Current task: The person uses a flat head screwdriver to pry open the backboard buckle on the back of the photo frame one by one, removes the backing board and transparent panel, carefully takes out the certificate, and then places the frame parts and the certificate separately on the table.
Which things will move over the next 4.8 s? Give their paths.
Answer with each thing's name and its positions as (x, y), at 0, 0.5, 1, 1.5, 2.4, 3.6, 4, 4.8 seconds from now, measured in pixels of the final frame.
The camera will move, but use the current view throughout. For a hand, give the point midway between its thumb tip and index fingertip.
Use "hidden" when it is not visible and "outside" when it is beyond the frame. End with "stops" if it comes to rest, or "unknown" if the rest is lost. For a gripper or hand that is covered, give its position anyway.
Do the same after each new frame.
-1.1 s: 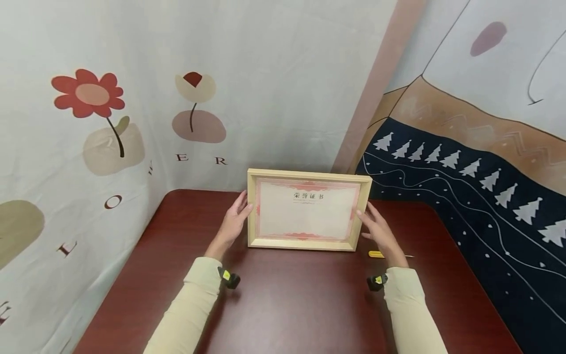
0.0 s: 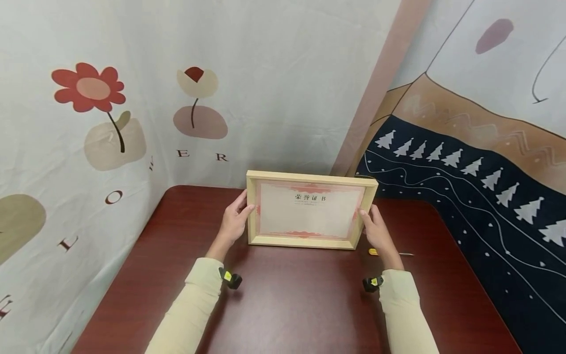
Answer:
light wooden photo frame: (310, 210) (312, 223) (311, 237) (310, 238) (305, 230) (301, 230) stops
left hand: (244, 197) (241, 215) (235, 219) (234, 220) (236, 230) (247, 254) (247, 252) (239, 242)
right hand: (355, 206) (360, 219) (370, 227) (374, 231) (361, 240) (340, 254) (339, 252) (335, 267)

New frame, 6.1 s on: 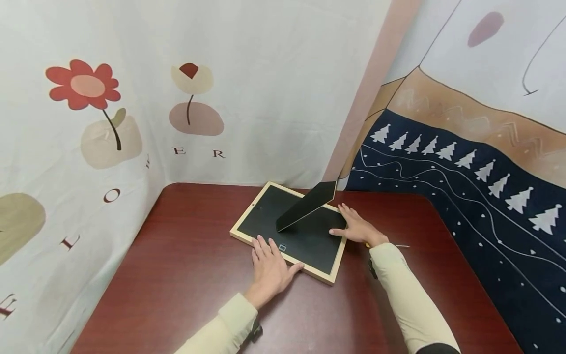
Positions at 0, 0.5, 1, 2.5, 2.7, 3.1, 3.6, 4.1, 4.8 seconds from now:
light wooden photo frame: (293, 230) (291, 234) (297, 242) (300, 240) stops
black backing board with stand: (293, 229) (291, 234) (297, 241) (300, 238) stops
left hand: (279, 251) (273, 254) (263, 249) unknown
right hand: (328, 220) (327, 230) (332, 256) (323, 266) (325, 233) (313, 225) (317, 273) (317, 277) (325, 266)

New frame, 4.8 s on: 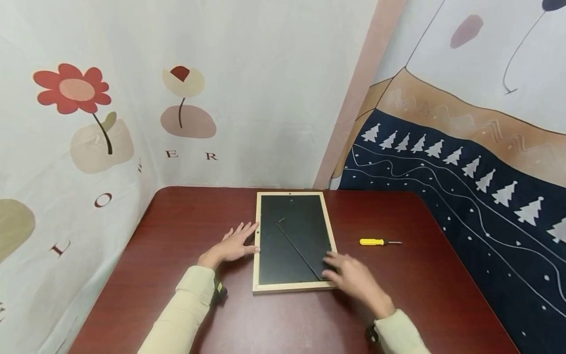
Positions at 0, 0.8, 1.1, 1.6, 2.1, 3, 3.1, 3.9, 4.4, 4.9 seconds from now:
yellow-handled screwdriver: (378, 242) (371, 243) (370, 235) (334, 212) (308, 235) (300, 245) (299, 246) (297, 245) (299, 246) (300, 250)
right hand: (320, 264) (366, 245) (366, 236) (327, 209) (298, 231) (290, 240) (289, 241) (287, 241) (288, 244) (290, 251)

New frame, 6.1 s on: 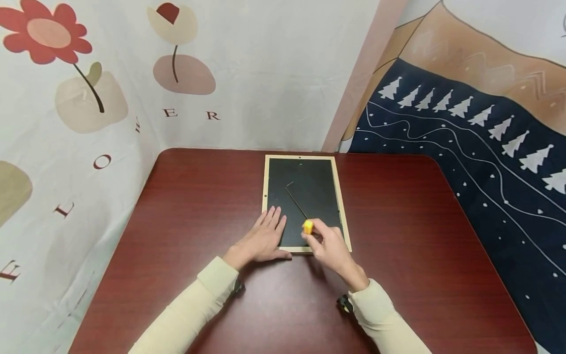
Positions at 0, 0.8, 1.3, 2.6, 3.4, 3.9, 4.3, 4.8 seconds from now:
light wooden photo frame: (304, 203) (304, 203) (304, 203) (301, 220) stops
black backing board with stand: (304, 202) (304, 202) (304, 202) (301, 219) stops
yellow-handled screwdriver: (308, 229) (352, 174) (339, 190) (315, 256) (314, 253) (336, 198) (297, 213) (288, 220)
left hand: (280, 236) (272, 228) (270, 228) (246, 184) (253, 182) (258, 217) unknown
right hand: (296, 231) (340, 173) (331, 191) (315, 260) (311, 258) (319, 198) (285, 208) (276, 217)

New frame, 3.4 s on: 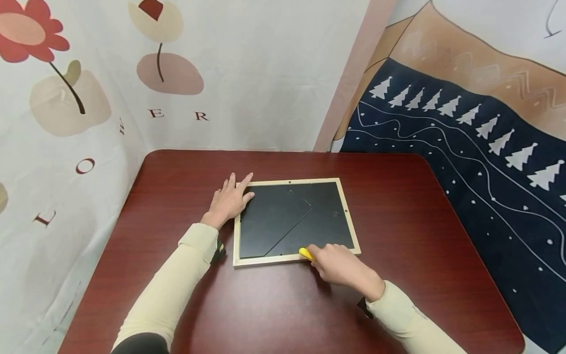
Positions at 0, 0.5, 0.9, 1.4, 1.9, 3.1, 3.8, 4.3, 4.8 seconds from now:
yellow-handled screwdriver: (308, 255) (329, 199) (290, 214) (281, 221) (279, 222) (282, 249) (281, 248) (283, 250) (327, 203)
left hand: (244, 184) (250, 219) unknown
right hand: (305, 260) (312, 199) (278, 210) (268, 219) (267, 222) (268, 253) (267, 253) (269, 255) (309, 204)

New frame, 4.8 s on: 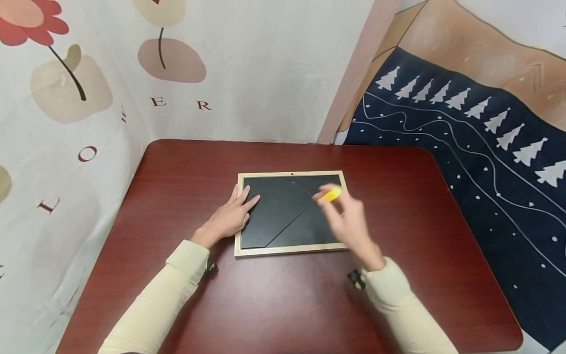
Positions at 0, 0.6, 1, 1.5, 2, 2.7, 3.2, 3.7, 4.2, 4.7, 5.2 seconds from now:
black backing board with stand: (294, 211) (294, 211) (294, 211) (294, 211) (294, 211) (294, 211) (294, 211) (294, 211) (295, 211) (303, 209) (307, 211)
yellow-handled screwdriver: (331, 197) (408, 187) (410, 205) (414, 209) (413, 209) (419, 208) stops
left hand: (245, 205) (245, 206) (252, 208) (253, 211) (253, 210) (253, 210) (258, 217) (268, 222) (269, 217) (275, 218) (280, 222)
right hand: (312, 197) (401, 185) (404, 203) (401, 207) (399, 206) (328, 233) (327, 236) (327, 236) (331, 232) (340, 220) (347, 218)

